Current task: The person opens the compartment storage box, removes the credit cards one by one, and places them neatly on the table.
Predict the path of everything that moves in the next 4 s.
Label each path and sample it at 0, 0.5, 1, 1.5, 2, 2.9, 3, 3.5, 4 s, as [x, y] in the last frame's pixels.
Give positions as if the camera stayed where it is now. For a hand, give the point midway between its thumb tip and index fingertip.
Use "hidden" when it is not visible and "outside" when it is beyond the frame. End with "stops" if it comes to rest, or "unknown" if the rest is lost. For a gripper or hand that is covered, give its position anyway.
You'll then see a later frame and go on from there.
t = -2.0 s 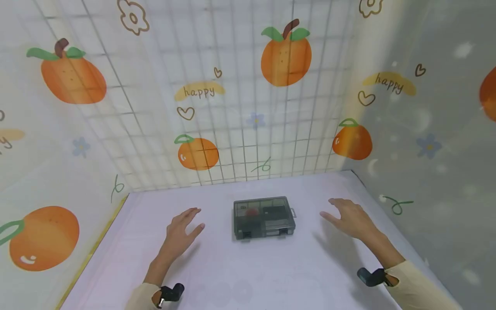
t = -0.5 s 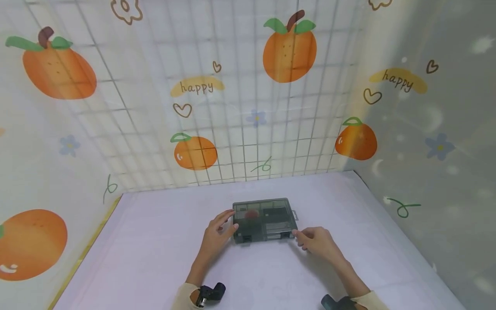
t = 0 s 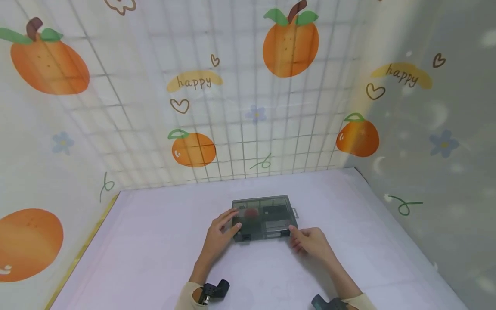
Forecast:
right hand: [288, 234] [284, 234] [288, 241] [264, 242] [251, 240] [250, 242] [253, 241] [287, 222] [291, 223]

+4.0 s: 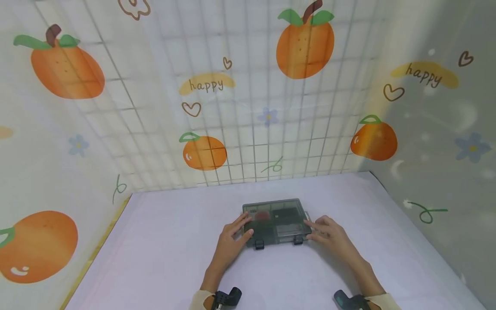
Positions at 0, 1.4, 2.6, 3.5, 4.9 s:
right hand: [305, 229] [304, 201] [297, 174] [292, 182] [297, 192]

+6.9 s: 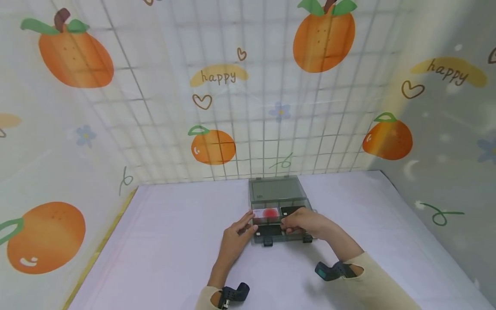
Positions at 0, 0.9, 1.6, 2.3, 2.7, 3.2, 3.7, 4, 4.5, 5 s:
black credit card: [269, 230] [269, 230] [268, 229] [267, 227] [271, 224] [274, 222] [275, 225] [275, 229] [274, 235] [273, 247]
right hand: [280, 224] [280, 221] [282, 221] [276, 223] [280, 219] [285, 217] [287, 220] [286, 225] [285, 231] [284, 243]

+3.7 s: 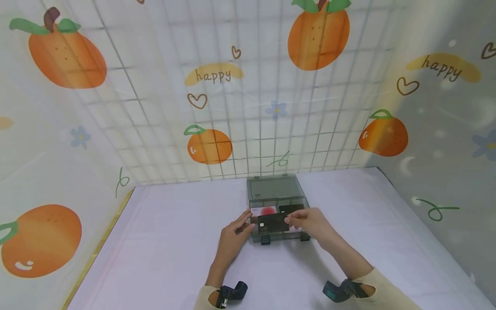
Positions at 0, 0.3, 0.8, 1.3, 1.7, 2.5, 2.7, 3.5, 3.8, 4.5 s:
black credit card: [273, 224] [272, 227] [271, 233] [271, 245] [269, 254] [271, 260] stops
right hand: [284, 219] [284, 223] [282, 229] [282, 241] [280, 249] [282, 259] [284, 261] [282, 210] [278, 205] [274, 206]

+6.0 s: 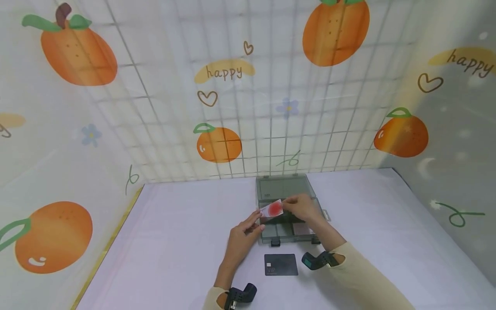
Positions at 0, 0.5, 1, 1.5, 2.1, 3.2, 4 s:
white credit card with red circles: [271, 209] [275, 205] [286, 206] [303, 209] [313, 225] [322, 244] [323, 256]
right hand: [281, 204] [286, 200] [298, 201] [316, 203] [328, 220] [337, 239] [336, 250]

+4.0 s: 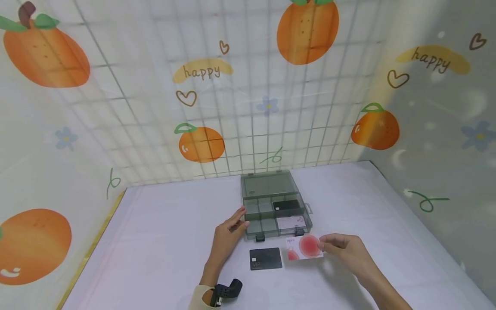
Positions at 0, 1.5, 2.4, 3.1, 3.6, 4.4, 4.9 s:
white credit card with red circles: [305, 248] [299, 254] stops
left hand: [245, 216] [245, 216] [245, 215] [245, 215] [245, 215] [246, 215] [279, 225]
right hand: [316, 242] [312, 250] [314, 252] [313, 218] [308, 212] [302, 212] [303, 212]

